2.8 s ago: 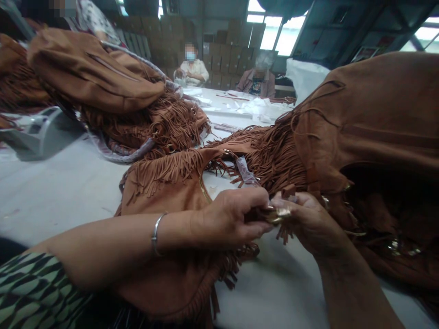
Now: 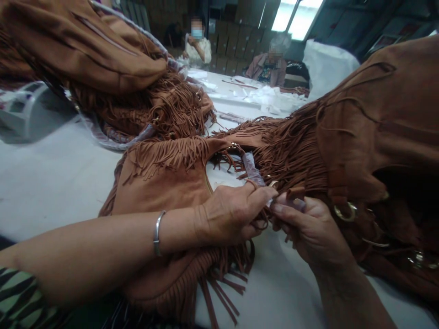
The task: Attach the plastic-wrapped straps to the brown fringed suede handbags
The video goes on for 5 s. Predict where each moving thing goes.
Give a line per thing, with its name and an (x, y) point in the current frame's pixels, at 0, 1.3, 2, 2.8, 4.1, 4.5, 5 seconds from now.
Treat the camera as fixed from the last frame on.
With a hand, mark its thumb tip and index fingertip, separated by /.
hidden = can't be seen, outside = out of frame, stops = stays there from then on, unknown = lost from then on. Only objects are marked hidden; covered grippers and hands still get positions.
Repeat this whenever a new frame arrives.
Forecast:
plastic-wrapped brown strap: (253, 172) (255, 174) (255, 175) (263, 184) (259, 187) (260, 189) (260, 184)
left hand: (257, 218)/(273, 193) (253, 210)/(245, 203) (256, 219)/(257, 197) (261, 220)/(259, 204) (264, 235)/(258, 213) (264, 233)/(259, 212) (262, 229)/(258, 212)
right hand: (270, 206)/(279, 214) (264, 205)/(268, 212) (268, 208)/(275, 219) (290, 195)/(285, 208) (274, 203)/(276, 219) (270, 216)/(275, 231) (272, 212)/(272, 225)

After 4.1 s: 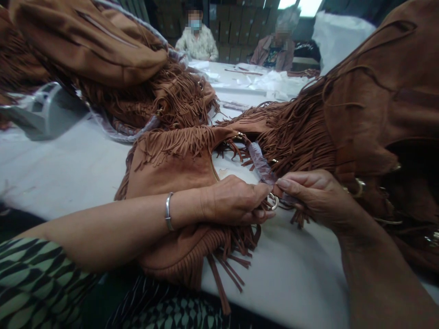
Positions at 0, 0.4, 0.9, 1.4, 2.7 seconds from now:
plastic-wrapped brown strap: (263, 166) (264, 168) (263, 164) (265, 165) (290, 194)
left hand: (269, 214)/(263, 194) (269, 212)/(264, 193) (266, 207)/(262, 193) (264, 202)/(262, 182) (226, 253)/(256, 228)
right hand: (277, 180)/(281, 197) (273, 192)/(279, 209) (276, 190)/(277, 204) (273, 192)/(279, 210) (300, 170)/(291, 186)

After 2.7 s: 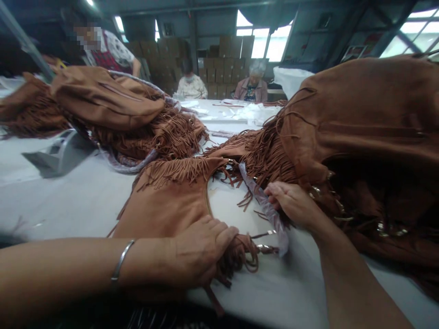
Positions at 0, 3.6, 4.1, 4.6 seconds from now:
brown fringed suede handbag: (171, 210) hidden (111, 97) (111, 97)
plastic-wrapped brown strap: (265, 205) hidden (128, 64) (128, 64)
brown fringed suede handbag: (360, 114) (309, 143) (200, 215) (227, 187)
left hand: (215, 262)/(238, 236) outside (218, 135)/(218, 145) (226, 166)/(224, 173)
right hand: (269, 185)/(267, 198) (373, 186)/(333, 133) (263, 238)/(240, 223) (239, 122)/(241, 126)

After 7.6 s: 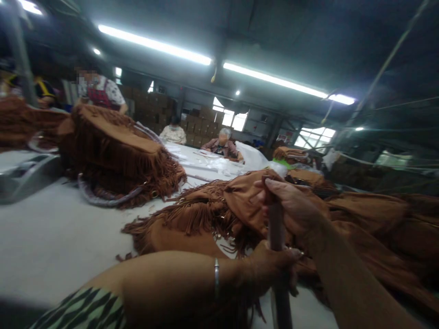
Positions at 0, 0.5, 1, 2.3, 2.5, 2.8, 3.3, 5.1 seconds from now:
brown fringed suede handbag: (182, 245) (196, 268) (189, 256) (181, 251) (181, 240) (184, 243) (181, 234) hidden
plastic-wrapped brown strap: (278, 251) (287, 263) (262, 251) (226, 226) (229, 229) (229, 229) (220, 223) (265, 245)
left hand: (304, 248)/(295, 269) (219, 210)/(218, 207) (221, 212)/(214, 204) (198, 191)/(196, 189) (211, 194)/(215, 182) (217, 212)/(221, 206) (214, 210)/(215, 204) unknown
right hand: (263, 182)/(258, 187) (227, 201)/(229, 206) (214, 223)/(215, 228) (217, 202)/(222, 207) (220, 202)/(223, 207) (219, 204)/(222, 209) (218, 200)/(220, 207) (225, 203)/(221, 213)

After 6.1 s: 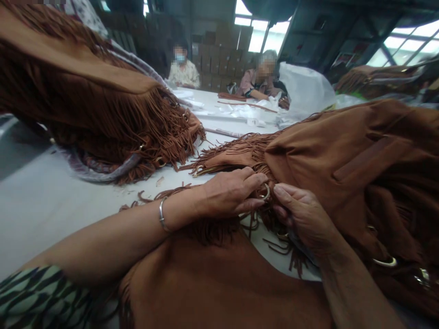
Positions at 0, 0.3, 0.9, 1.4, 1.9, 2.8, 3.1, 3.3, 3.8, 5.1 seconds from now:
brown fringed suede handbag: (209, 283) (214, 288) (213, 292) (216, 292) (221, 291) (221, 292) (221, 295) (221, 298) (222, 296) (219, 299)
plastic-wrapped brown strap: (300, 247) (296, 246) (297, 247) (293, 244) (292, 242) (289, 242) (293, 248) (293, 249) (300, 258) (305, 261)
left hand: (264, 205)/(262, 188) (262, 205)/(258, 190) (260, 204)/(261, 190) (258, 201)/(250, 188) (259, 208)/(254, 195) (259, 212)/(252, 196) (259, 215)/(256, 201) (260, 218)/(257, 204) (257, 217)/(262, 202) (257, 227)/(268, 205)
right hand: (273, 186)/(277, 206) (271, 185)/(278, 205) (270, 182)/(272, 197) (268, 183)/(273, 199) (266, 186)/(269, 199) (264, 186)/(264, 198) (264, 190)/(271, 206) (265, 192)/(276, 209) (266, 202)/(269, 216) (268, 218)/(272, 235)

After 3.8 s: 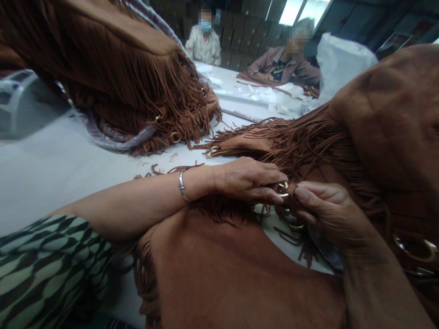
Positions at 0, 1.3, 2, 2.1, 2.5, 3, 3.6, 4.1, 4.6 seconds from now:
brown fringed suede handbag: (233, 272) (229, 274) (236, 276) (236, 277) (229, 278) (230, 279) (237, 287) (235, 292) (233, 290)
plastic-wrapped brown strap: (326, 251) (332, 255) (341, 266) (340, 267) (328, 258) (331, 258) (341, 270) (322, 258) (324, 260)
left hand: (280, 204)/(284, 189) (277, 213)/(290, 194) (276, 205)/(292, 179) (275, 205)/(292, 181) (277, 215)/(282, 197) (285, 216)/(281, 193) (278, 217)/(292, 194) (281, 231)/(275, 207) (284, 227)/(280, 204)
right hand: (293, 190)/(291, 205) (293, 206)/(292, 224) (284, 200)/(297, 225) (282, 202)/(298, 227) (295, 196)/(302, 218) (297, 198)/(301, 217) (293, 210)/(290, 225) (294, 209)/(307, 231) (293, 205)/(299, 226)

